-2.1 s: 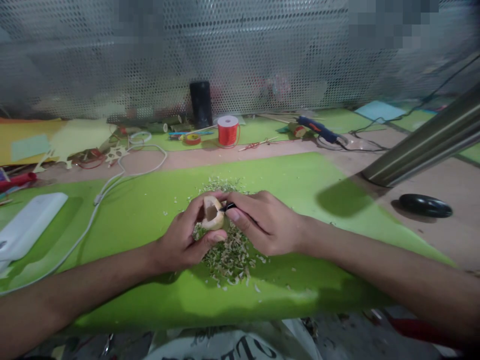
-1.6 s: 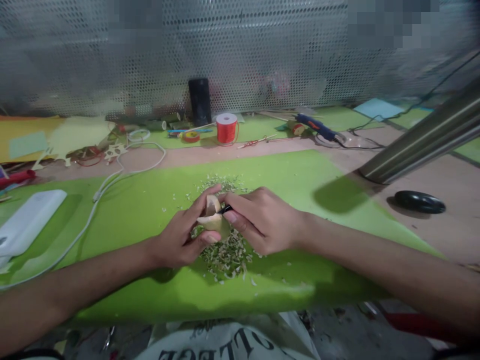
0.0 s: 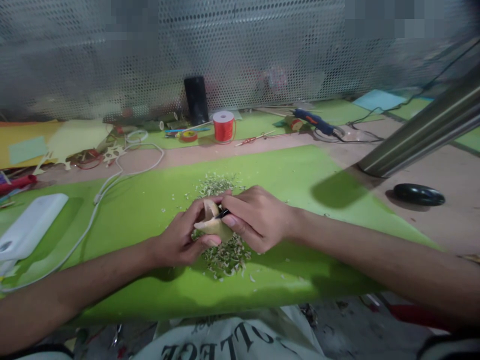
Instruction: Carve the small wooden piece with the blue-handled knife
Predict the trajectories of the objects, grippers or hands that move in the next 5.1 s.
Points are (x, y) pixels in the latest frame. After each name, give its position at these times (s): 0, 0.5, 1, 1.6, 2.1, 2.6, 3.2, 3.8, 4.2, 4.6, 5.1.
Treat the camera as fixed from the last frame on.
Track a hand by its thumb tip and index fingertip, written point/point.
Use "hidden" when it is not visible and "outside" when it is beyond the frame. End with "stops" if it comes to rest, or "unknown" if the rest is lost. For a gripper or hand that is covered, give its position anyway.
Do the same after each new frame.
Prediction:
small carved bamboo piece: (211, 222) (208, 216) (207, 216) (209, 222) (208, 213) (207, 208) (204, 210) (199, 213) (201, 205) (204, 203) (208, 209)
blue-handled utility knife: (225, 213) (223, 207) (222, 208) (223, 211) (233, 209) (231, 201) (239, 195) (236, 199) (232, 209) stops
left hand: (219, 243)/(224, 199) (221, 235)/(219, 197) (218, 235)/(212, 187) (220, 241)/(218, 196) (220, 234)/(217, 195) (220, 229)/(216, 191) (200, 215)/(204, 185) (200, 214)/(207, 185) (205, 218)/(213, 193) (200, 215)/(216, 190) (209, 226)/(215, 192)
right hand: (222, 221)/(218, 217) (220, 214)/(221, 216) (218, 215)/(218, 216) (220, 215)/(225, 220) (222, 211)/(225, 217) (220, 203)/(230, 213) (218, 202)/(237, 204) (212, 207)/(233, 207) (206, 220)/(218, 207) (208, 218)/(217, 206) (203, 236)/(217, 199)

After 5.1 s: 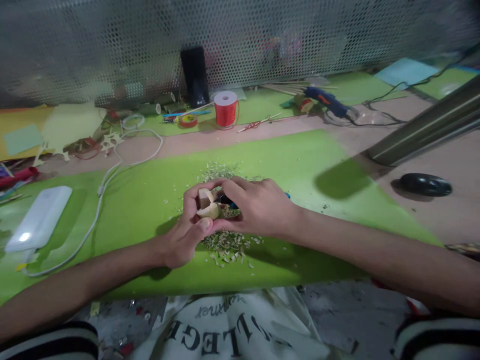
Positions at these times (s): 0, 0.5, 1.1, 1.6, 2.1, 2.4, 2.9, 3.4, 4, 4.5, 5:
blue-handled utility knife: (230, 201) (230, 201) (228, 200) (232, 197) (224, 194) (219, 196) (225, 199) (228, 201) (229, 203) (232, 200) (226, 200)
left hand: (210, 222)/(216, 188) (220, 230)/(220, 192) (218, 225)/(218, 194) (218, 219)/(213, 195) (219, 222)/(214, 198) stops
right hand: (205, 229)/(218, 191) (209, 231)/(221, 191) (207, 230)/(220, 191) (209, 224)/(229, 190) (205, 226)/(225, 185) (206, 223)/(222, 187) (209, 218)/(221, 191) (209, 224)/(221, 195) (207, 224)/(215, 196) (208, 223)/(218, 188) (205, 225)/(223, 192)

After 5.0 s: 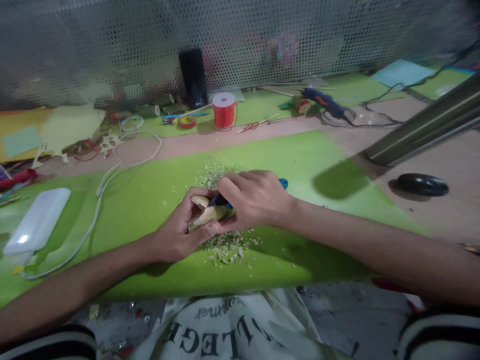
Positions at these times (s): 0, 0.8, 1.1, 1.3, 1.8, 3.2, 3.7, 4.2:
left hand: (217, 225)/(214, 198) (217, 222)/(213, 196) (217, 221)/(214, 195) (217, 222)/(216, 197) (218, 223)/(215, 197) (223, 225)/(217, 211) (222, 224)/(218, 203) (221, 223)/(217, 202)

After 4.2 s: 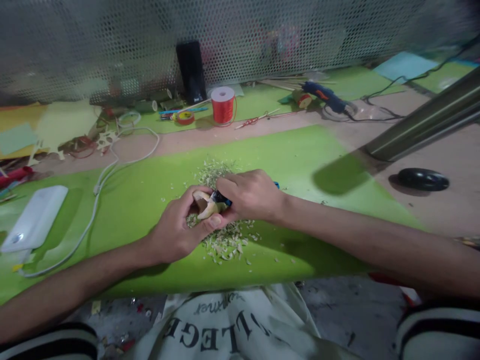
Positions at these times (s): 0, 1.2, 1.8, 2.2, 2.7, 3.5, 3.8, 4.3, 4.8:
small carved bamboo piece: (207, 205) (208, 207) (208, 207) (207, 207) (208, 206) (209, 206) (206, 206) (205, 205) (198, 198)
blue-handled utility knife: (223, 199) (224, 202) (227, 197) (222, 200) (226, 203) (228, 199) (224, 200) (227, 203) (230, 192)
left hand: (219, 219)/(215, 199) (219, 220)/(214, 194) (218, 220)/(215, 194) (220, 220)/(215, 199) (219, 219)/(214, 194) (218, 221)/(214, 193) (217, 220)/(214, 192) (215, 219)/(214, 190) (209, 212)/(207, 184)
right hand: (205, 221)/(222, 194) (204, 217)/(218, 195) (204, 222)/(223, 190) (205, 223)/(220, 193) (206, 217)/(217, 194) (207, 222)/(222, 191) (207, 216)/(220, 192) (207, 212)/(212, 191) (219, 195)/(216, 188)

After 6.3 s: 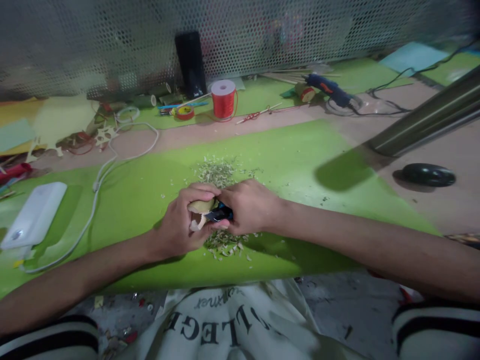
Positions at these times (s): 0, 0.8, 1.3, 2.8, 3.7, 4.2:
right hand: (219, 218)/(221, 207) (214, 213)/(219, 201) (204, 219)/(213, 197) (212, 214)/(213, 197) (219, 212)/(220, 202) (218, 208)/(219, 197)

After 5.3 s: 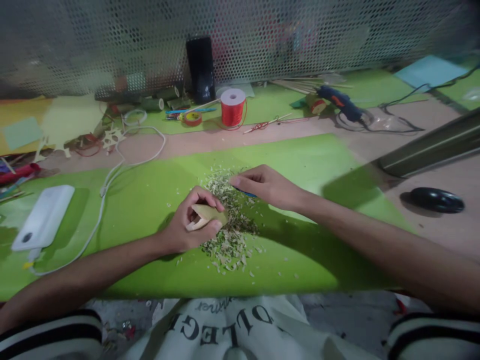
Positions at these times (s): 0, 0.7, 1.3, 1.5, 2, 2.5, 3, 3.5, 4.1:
small carved bamboo piece: (207, 216) (213, 216) (219, 221) (218, 224) (218, 224) (221, 224) (221, 224) (215, 215) (215, 211)
blue-handled utility knife: (248, 194) (248, 172) (269, 164) (270, 164) (271, 167) (270, 166) (268, 167) stops
left hand: (220, 225)/(216, 208) (213, 210)/(206, 206) (223, 224)/(211, 217) (223, 228)/(209, 221) (226, 230)/(212, 227) (228, 233)/(217, 226) (228, 231)/(213, 220) (229, 225)/(211, 220) (225, 227)/(217, 219)
right hand: (224, 184)/(255, 191) (229, 184)/(250, 185) (245, 152)/(262, 163) (254, 141)/(261, 161) (262, 133)/(268, 163) (262, 134)/(266, 164) (257, 136)/(260, 166) (253, 138)/(258, 170) (247, 147)/(254, 170)

